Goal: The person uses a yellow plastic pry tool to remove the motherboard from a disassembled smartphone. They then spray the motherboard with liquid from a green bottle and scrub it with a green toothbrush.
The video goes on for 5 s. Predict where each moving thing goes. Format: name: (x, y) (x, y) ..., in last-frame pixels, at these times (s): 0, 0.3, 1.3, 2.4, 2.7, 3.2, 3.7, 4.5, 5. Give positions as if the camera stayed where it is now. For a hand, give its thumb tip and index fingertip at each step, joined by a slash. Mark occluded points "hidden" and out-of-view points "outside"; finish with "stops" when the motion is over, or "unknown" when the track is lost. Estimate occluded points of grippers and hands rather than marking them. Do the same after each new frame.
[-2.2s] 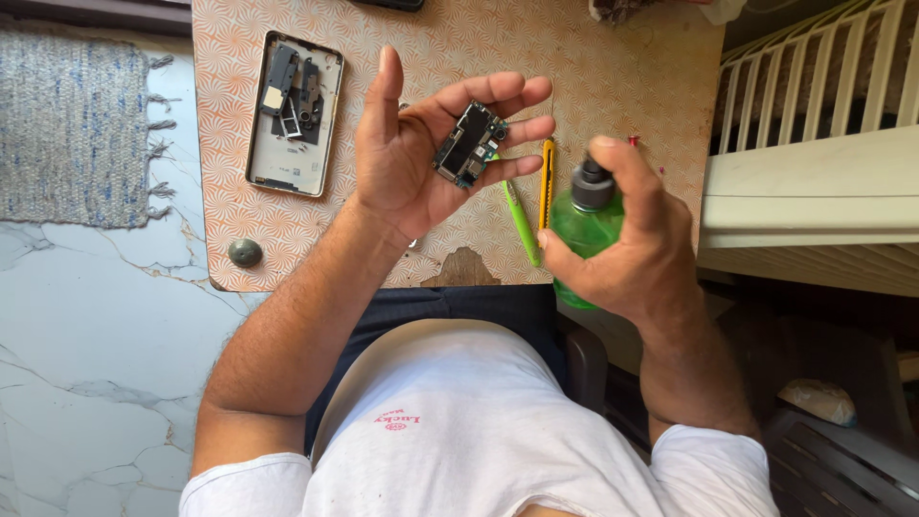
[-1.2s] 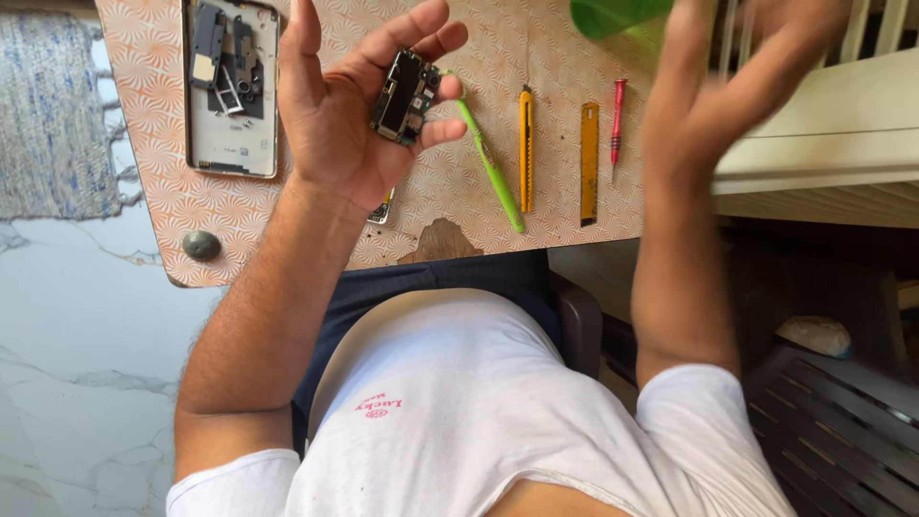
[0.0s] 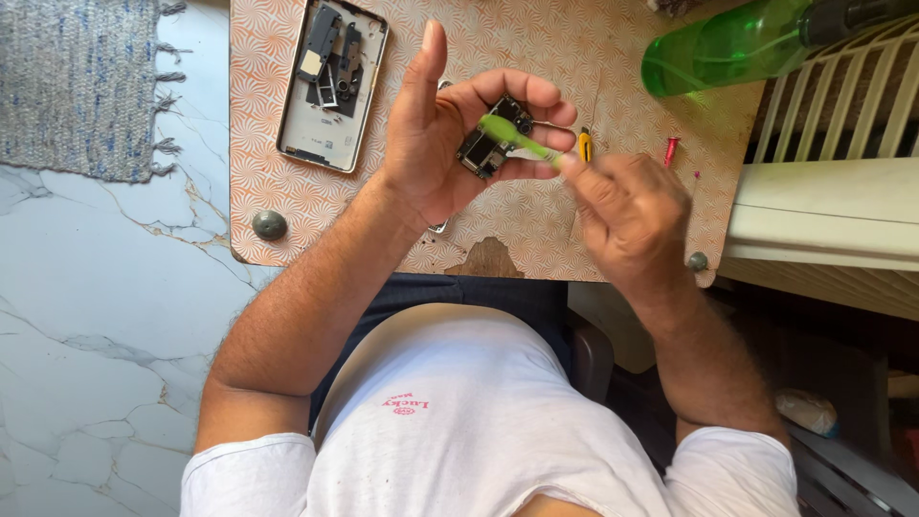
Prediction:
green toothbrush: (554, 158) (538, 168) (572, 147) (570, 172) (549, 171) (563, 161) (536, 180) (551, 178) (553, 167)
left hand: (418, 33)/(549, 95) (417, 33)/(544, 98) (394, 46)/(550, 86) (398, 12)/(565, 67) (392, 15)/(564, 74) (392, 15)/(564, 74) (391, 18)/(561, 74) (382, 24)/(564, 73) (381, 21)/(561, 75)
right hand: (571, 191)/(550, 173) (564, 191)/(548, 172) (582, 169)/(577, 147) (593, 189)/(584, 174) (589, 183)/(575, 168) (580, 186)/(569, 171) (576, 187)/(565, 170) (597, 190)/(591, 178) (597, 180)/(583, 169)

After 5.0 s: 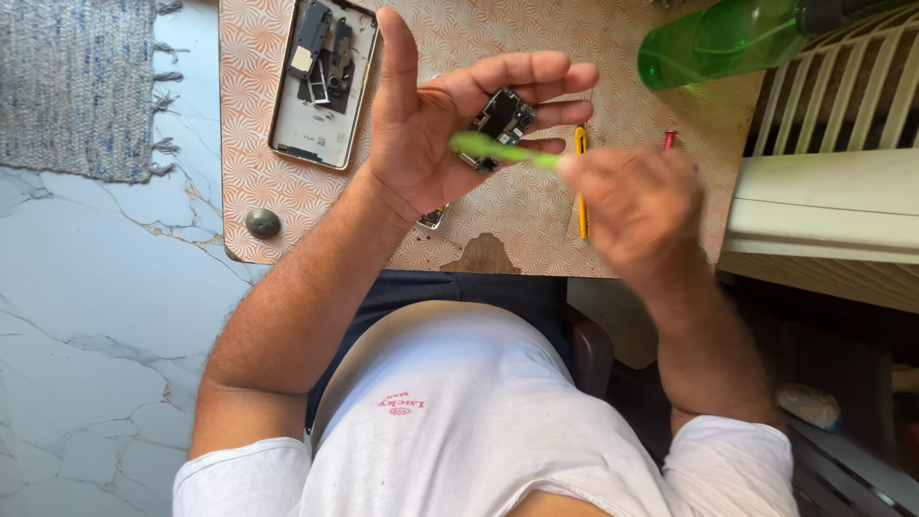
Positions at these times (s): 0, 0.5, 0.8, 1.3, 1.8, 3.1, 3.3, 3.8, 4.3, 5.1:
smartphone motherboard: (497, 128) (495, 134) (493, 135) (487, 135) (485, 132) (490, 144) (489, 153) (498, 130) (466, 128) (457, 89)
green toothbrush: (546, 161) (590, 128) (600, 137) (581, 163) (546, 186) (535, 98) (565, 91) (598, 76) (514, 161) (522, 82)
left hand: (371, 15)/(553, 68) (378, 26)/(554, 69) (373, 21)/(549, 62) (370, 22)/(550, 61) (367, 20)/(552, 56) (388, 42)/(544, 52) (394, 42)/(553, 55) (399, 65)/(538, 65) (374, 69)/(504, 74) (342, 14)/(506, 23)
right hand: (593, 174)/(578, 164) (610, 150)/(617, 137) (618, 155)/(623, 144) (611, 181)/(603, 171) (586, 191)/(577, 176) (505, 145)/(528, 105) (513, 148)/(523, 130) (548, 137)/(563, 105) (529, 192)/(526, 165) (555, 81)/(538, 73)

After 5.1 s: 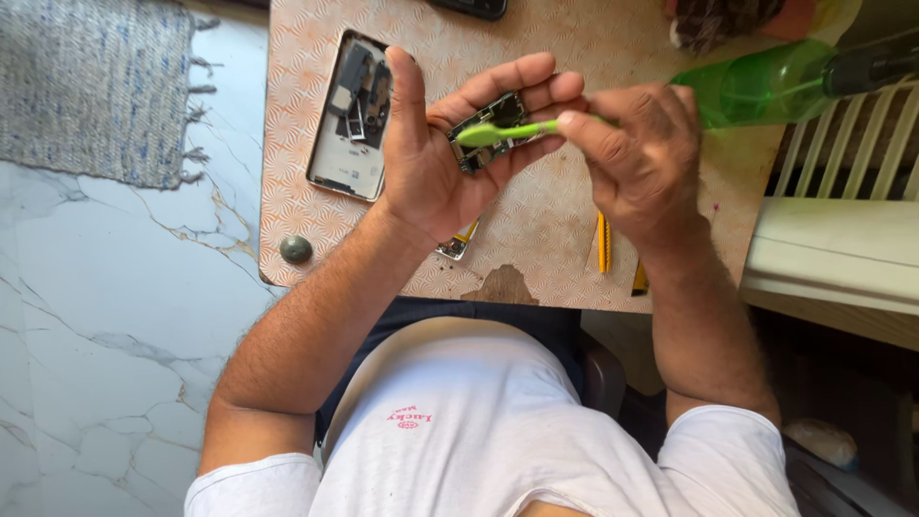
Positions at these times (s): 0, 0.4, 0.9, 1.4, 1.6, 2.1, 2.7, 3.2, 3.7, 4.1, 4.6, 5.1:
smartphone motherboard: (488, 132) (491, 139) (486, 130) (482, 129) (482, 128) (482, 128) (477, 129) (471, 122) stops
green toothbrush: (550, 126) (560, 107) (533, 128) (533, 132) (527, 137) (528, 141) (570, 116) (570, 143) (578, 140) (576, 138) (564, 147) (563, 143)
left hand: (383, 62)/(538, 73) (397, 55)/(550, 71) (389, 56)/(537, 58) (385, 60)/(530, 55) (384, 62)/(526, 56) (388, 72)/(521, 54) (382, 65)/(519, 49) (364, 49)/(509, 55) (368, 50)/(505, 60) (369, 49)/(503, 60) (368, 51)/(504, 67) (371, 48)/(507, 67)
right hand: (582, 125)/(567, 120) (579, 112)/(561, 112) (563, 125)/(548, 123) (556, 138)/(551, 126) (555, 137)/(549, 128) (553, 143)/(552, 137) (573, 134)/(577, 122) (582, 146)/(582, 139) (575, 155)/(580, 144) stops

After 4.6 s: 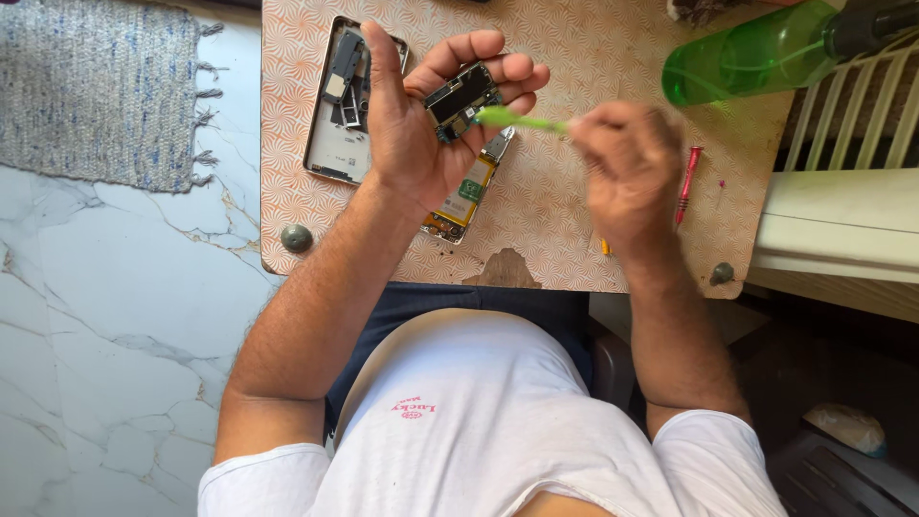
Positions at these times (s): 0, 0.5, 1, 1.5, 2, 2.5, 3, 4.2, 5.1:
green toothbrush: (560, 126) (559, 122) (526, 138) (516, 127) (516, 127) (505, 133) (545, 117) (513, 129) (553, 132)
left hand: (358, 36)/(495, 46) (362, 34)/(498, 45) (357, 36)/(500, 50) (369, 45)/(512, 54) (369, 50)/(508, 51) (365, 51)/(508, 47) (366, 50)/(502, 43) (362, 55)/(495, 49) (351, 42)/(485, 41)
right hand: (567, 134)/(574, 124) (573, 133)/(578, 121) (553, 142)/(548, 136) (545, 135)/(539, 126) (534, 137)/(534, 124) (527, 143)/(528, 128) (553, 133)/(555, 118) (525, 144)/(525, 135) (574, 145)/(575, 133)

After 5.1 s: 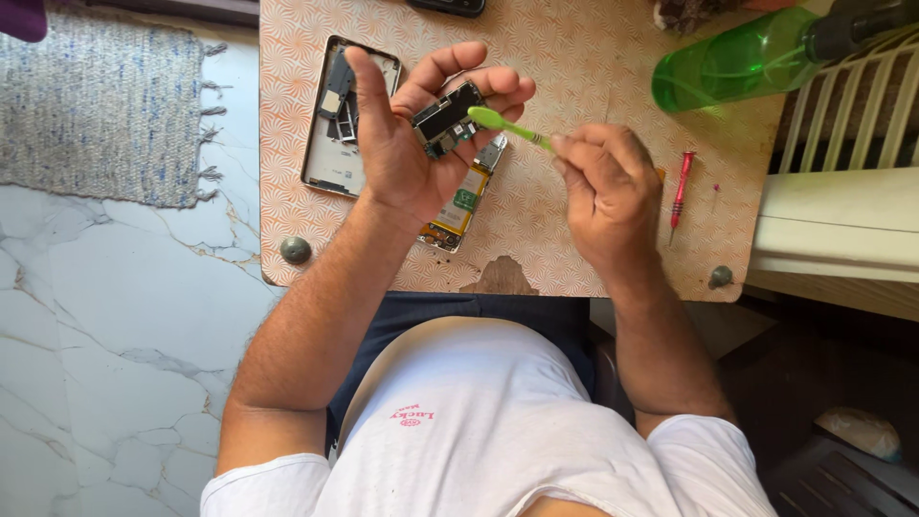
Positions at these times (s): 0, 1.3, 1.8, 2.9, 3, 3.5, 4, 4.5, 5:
smartphone motherboard: (449, 121) (515, 152) (523, 158) (546, 168) (546, 169) (549, 171) (550, 157) (484, 133) (494, 152)
green toothbrush: (544, 141) (641, 162) (652, 146) (688, 159) (688, 160) (690, 164) (688, 158) (633, 136) (566, 140)
left hand: (345, 60)/(474, 55) (509, 134)/(517, 95) (509, 144)/(523, 101) (500, 163)/(536, 111) (500, 163)/(537, 111) (506, 162)/(538, 112) (508, 174)/(548, 108) (450, 84)/(529, 78) (445, 76)/(549, 115)
right hand: (566, 153)/(565, 141) (558, 165)/(572, 118) (558, 171)/(567, 141) (592, 174)/(602, 156) (592, 176)/(602, 158) (593, 178)/(602, 160) (594, 166)/(606, 155) (605, 157)/(597, 123) (565, 156)/(564, 136)

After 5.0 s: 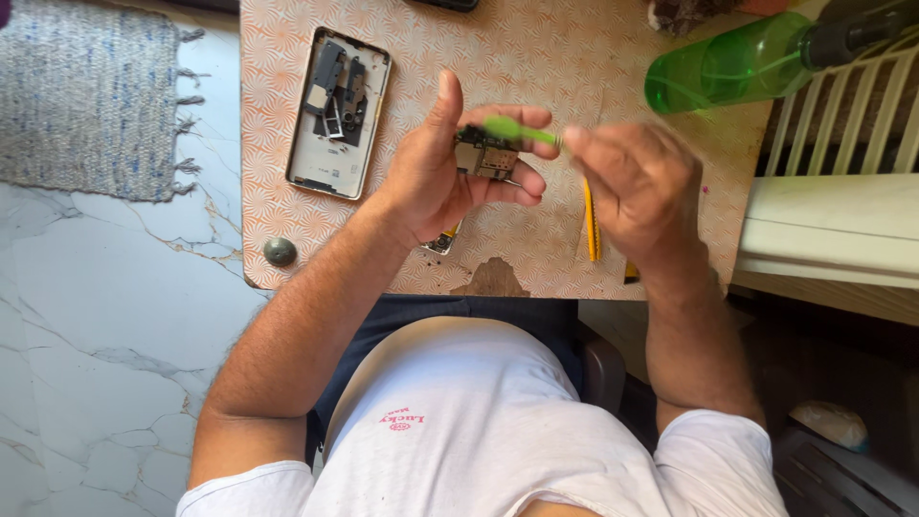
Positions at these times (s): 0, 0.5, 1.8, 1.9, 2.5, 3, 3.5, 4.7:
green toothbrush: (560, 141) (549, 155) (587, 159) (559, 162) (546, 151) (559, 153) (552, 158) (560, 159)
left hand: (438, 73)/(543, 114) (440, 76)/(552, 128) (417, 73)/(557, 124) (413, 74)/(558, 124) (422, 71)/(556, 122) (418, 70)/(553, 119) (414, 68)/(551, 123) (406, 75)/(554, 126)
right hand: (558, 157)/(559, 138) (558, 163)/(558, 147) (592, 170)/(596, 154) (579, 172)/(575, 152) (552, 171)/(551, 148) (560, 168)/(563, 146) (561, 169)/(562, 149) (566, 172)/(572, 152)

